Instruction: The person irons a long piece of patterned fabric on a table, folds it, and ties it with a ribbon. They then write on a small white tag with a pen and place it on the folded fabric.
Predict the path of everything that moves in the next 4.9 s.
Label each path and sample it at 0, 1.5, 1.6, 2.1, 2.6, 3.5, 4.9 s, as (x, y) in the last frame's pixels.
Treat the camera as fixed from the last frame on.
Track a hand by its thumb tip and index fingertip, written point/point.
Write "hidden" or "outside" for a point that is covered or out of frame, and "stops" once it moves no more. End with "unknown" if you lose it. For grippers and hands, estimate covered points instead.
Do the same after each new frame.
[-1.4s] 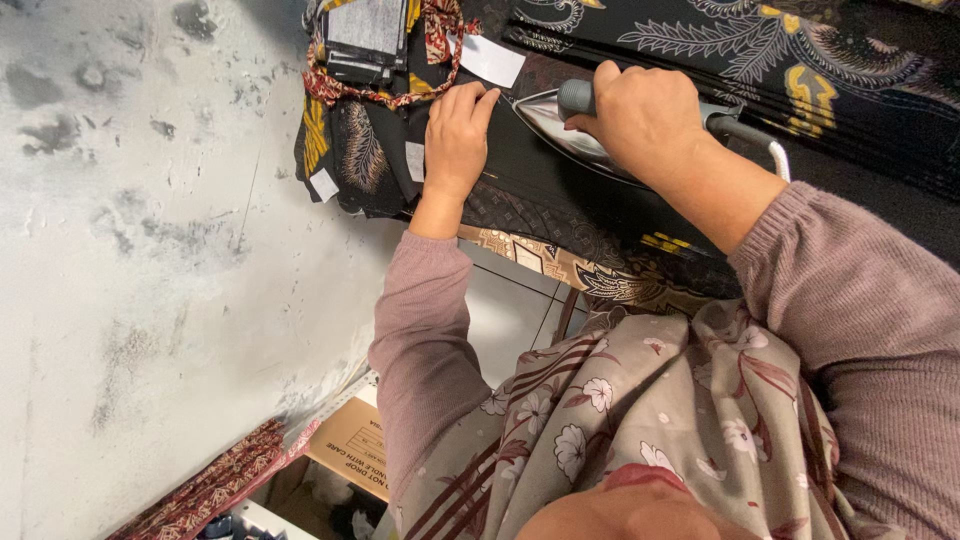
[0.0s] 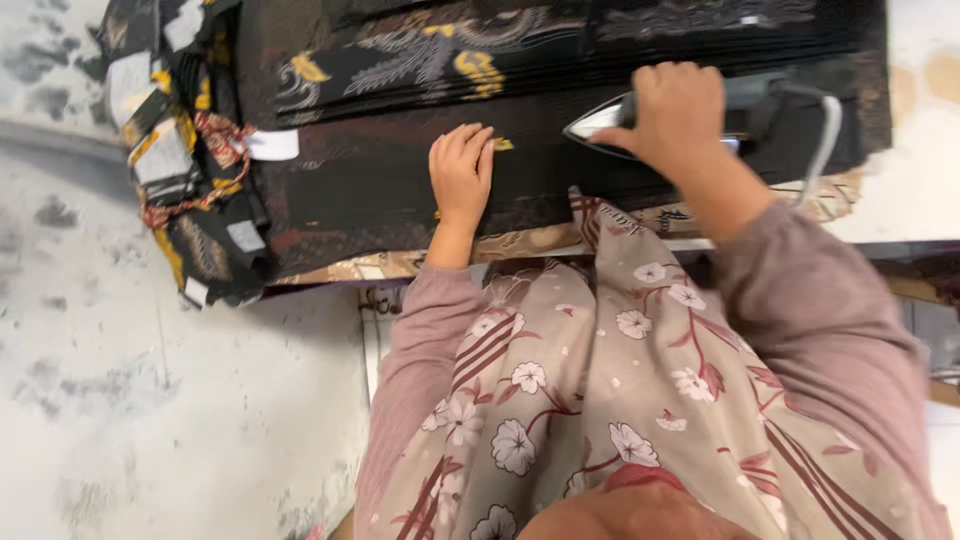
grey electric iron: (682, 123) outside stops
long black batik fabric strip: (540, 168) (705, 92) (697, 103) (693, 142) (670, 209) outside outside
long black batik fabric strip: hidden hidden hidden hidden (540, 143) (540, 143) (504, 137)
left hand: (486, 147)/(483, 134) (511, 112)/(509, 105) (511, 113)/(512, 101) (499, 135)/(505, 126) (294, 238)/(308, 216) (305, 56)/(301, 34) (577, 103)/(566, 89)
right hand: (595, 139)/(653, 98) (702, 68)/(711, 56) (706, 70)/(716, 58) (734, 155)/(737, 150) (813, 211)/(811, 203) outside (704, 69)/(718, 61)

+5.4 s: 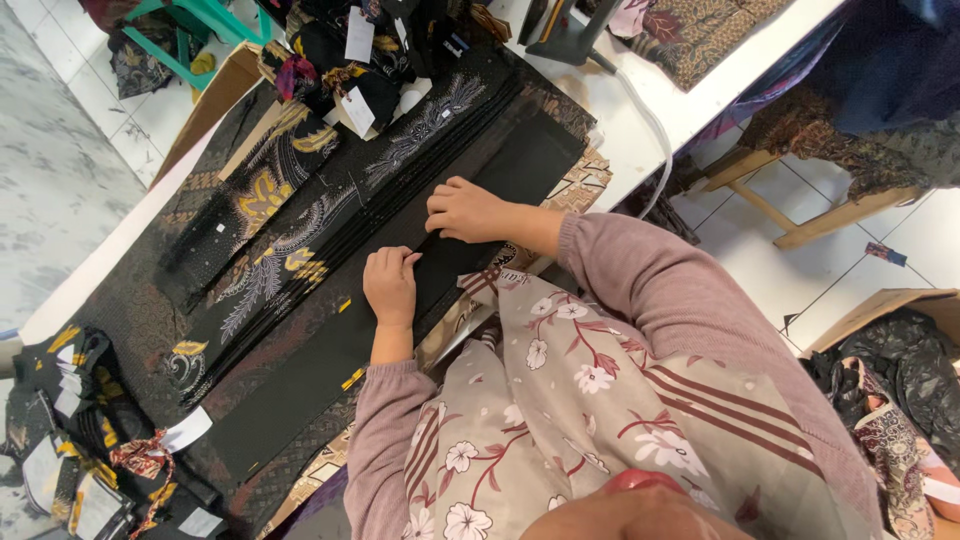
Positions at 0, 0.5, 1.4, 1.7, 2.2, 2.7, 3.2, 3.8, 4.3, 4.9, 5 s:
long black batik fabric strip: (387, 307) (405, 282) (421, 263) (418, 254) (425, 249) (423, 247) (423, 244) (420, 245) (417, 252) (428, 249) (429, 247)
left hand: (417, 252)/(409, 255) (289, 371)/(265, 368) (254, 360)/(246, 367) (399, 273)/(386, 264) (551, 166)/(527, 124) (567, 109)/(559, 111) (566, 117)/(563, 112) (576, 114)/(564, 113) (559, 127)/(544, 114) (539, 175)/(526, 156) (567, 146)/(558, 120)
right hand: (443, 239)/(437, 231) (533, 141)/(533, 131) (569, 113)/(573, 108) (576, 124)/(587, 94) (602, 124)/(601, 111) (589, 98)/(593, 89) (606, 112)/(607, 103) (594, 110)/(596, 94) (583, 117)/(591, 110) stops

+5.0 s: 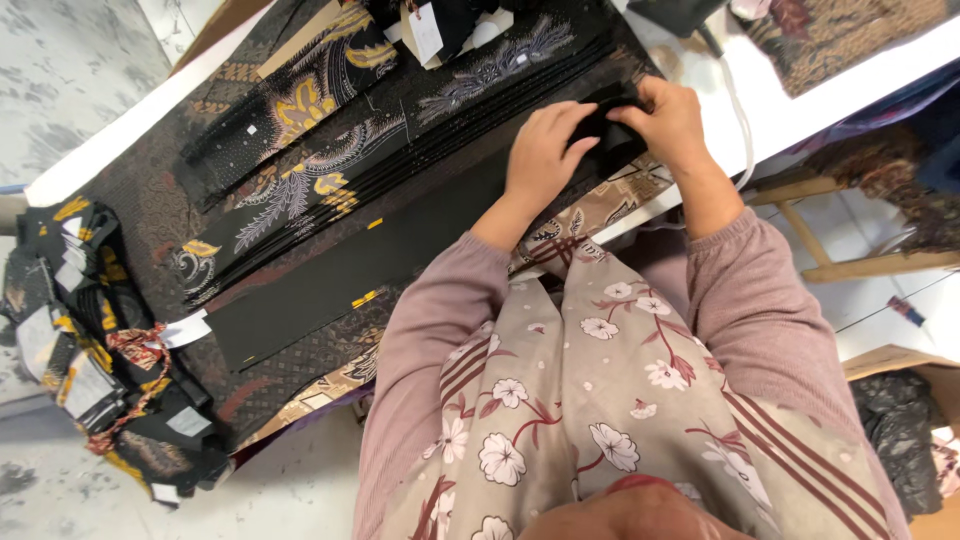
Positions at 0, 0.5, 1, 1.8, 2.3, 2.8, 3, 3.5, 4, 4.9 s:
long black batik fabric strip: (427, 228) (421, 228) (429, 231) (420, 251) (451, 245) (429, 228) (410, 220) (407, 217) (409, 221) (417, 221)
left hand: (591, 141)/(586, 111) (571, 123)/(566, 110) (572, 155)/(569, 130) (540, 186)/(550, 177) (374, 259)/(378, 249) (222, 342)/(207, 344) (229, 326)/(215, 324) (301, 267)/(286, 268) (493, 143)/(499, 130) (508, 165)/(514, 135)
right hand: (613, 112)/(631, 106) (622, 132)/(630, 117) (583, 161)/(590, 115) (597, 174)/(599, 114) (648, 154)/(644, 147) (626, 78)/(627, 70) (581, 60)/(581, 51) (581, 70)/(579, 66) (596, 77)/(593, 77) (616, 94)/(608, 89)

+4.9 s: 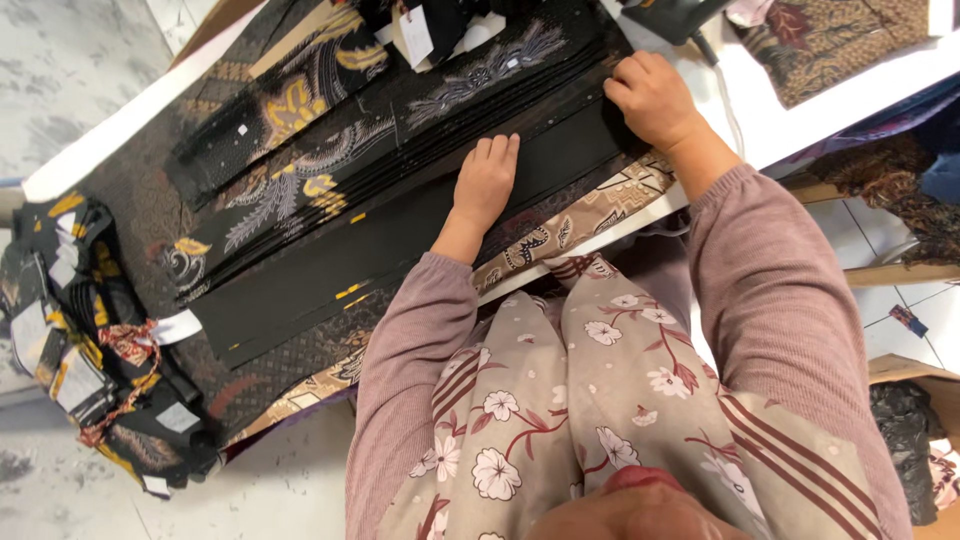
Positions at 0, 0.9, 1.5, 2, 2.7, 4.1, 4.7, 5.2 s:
grey electric iron: (678, 17) (678, 17) outside (663, 89) (570, 128) (477, 161) (450, 171) (394, 201)
long black batik fabric strip: (413, 222) (410, 221) (411, 224) (403, 224) (403, 236) (391, 238) (397, 231) (385, 243)
left hand: (506, 165)/(513, 136) (550, 139)/(592, 93) (552, 135)/(594, 89) (552, 152)/(570, 112) (455, 194)/(460, 174) (352, 251)/(361, 230) (318, 250)/(326, 229) (302, 268)/(307, 251)
right hand: (617, 95)/(609, 89) (635, 93)/(611, 80) outside (618, 81)/(664, 58) (540, 130)/(574, 100) (431, 201)/(437, 159) (411, 209)/(411, 170) (364, 238)/(358, 202)

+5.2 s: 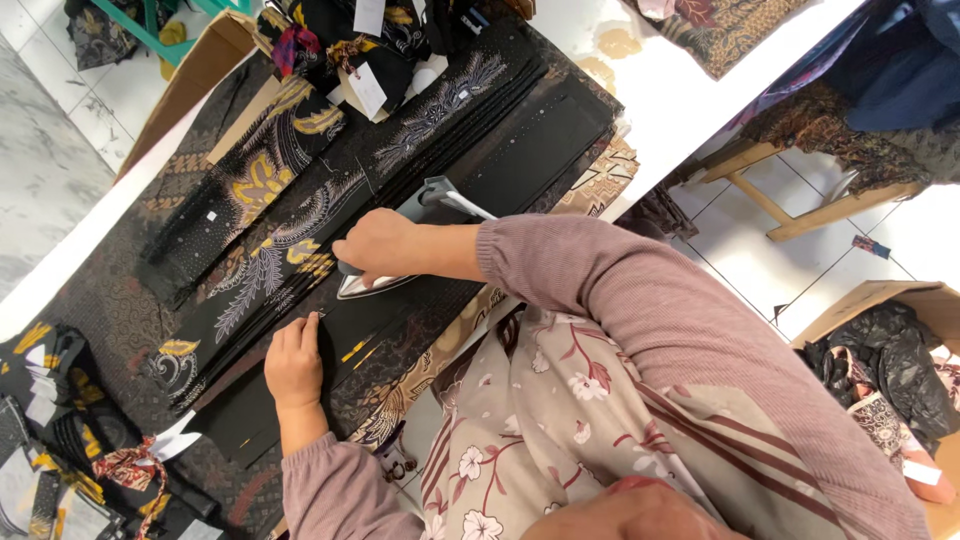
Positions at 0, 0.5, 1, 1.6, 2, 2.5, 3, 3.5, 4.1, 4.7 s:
grey electric iron: (402, 243) (403, 243) (427, 253) (374, 297) (352, 317) (330, 337) (309, 362) (311, 365) (384, 302) outside
long black batik fabric strip: (390, 288) (393, 285) (448, 264) (444, 248) (436, 251) (428, 247) (430, 246) (431, 246) (432, 278) (396, 268)
left hand: (311, 329)/(314, 311) (305, 343)/(307, 327) (317, 356)/(311, 337) (296, 377)/(288, 362) (270, 398)/(261, 385) (251, 416)/(245, 407) (247, 423)/(233, 414) (245, 424)/(228, 412) (267, 430)/(233, 423) (306, 335)/(294, 325)
right hand: (372, 286)/(360, 252) (370, 291)/(357, 255) (395, 290)/(389, 254) (347, 330)/(340, 293) (322, 351)/(314, 316) (298, 378)/(286, 343) (270, 401)/(259, 366) (271, 403)/(262, 374) (345, 334)/(340, 298) outside

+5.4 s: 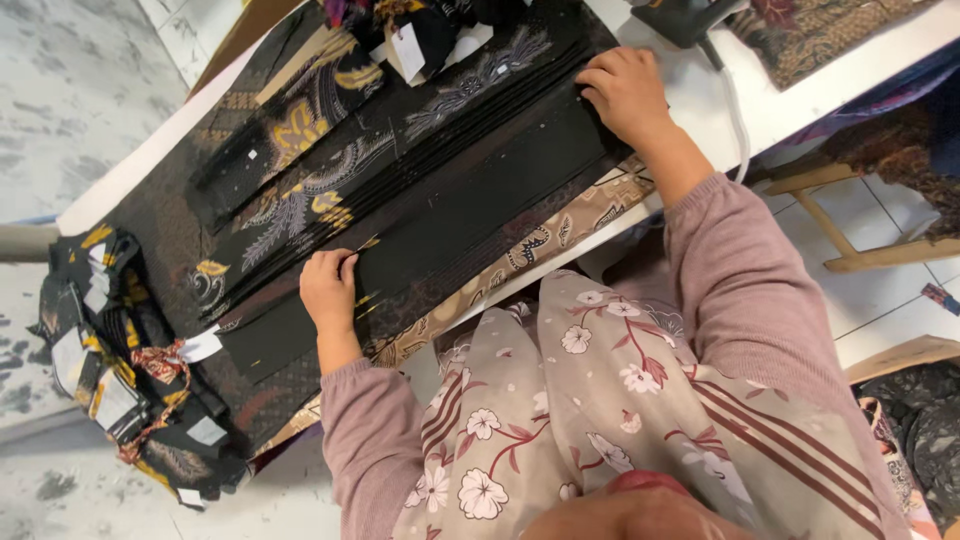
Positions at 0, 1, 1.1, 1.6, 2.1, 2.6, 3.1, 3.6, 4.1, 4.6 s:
long black batik fabric strip: (420, 228) (449, 237) (467, 234) (563, 221) (374, 109) (401, 138) (398, 128) stops
left hand: (354, 259)/(346, 259) (293, 371)/(288, 362) (298, 366)/(293, 357) (278, 360)/(277, 352) (161, 283)/(147, 271) (225, 266)/(188, 263) (368, 219)/(358, 210) (524, 139)/(528, 127) (529, 157)/(532, 129) (555, 137)/(598, 81)
right hand: (586, 95)/(582, 84) (639, 123)/(632, 127) (677, 126)/(670, 133) (818, 75)/(807, 70) unknown

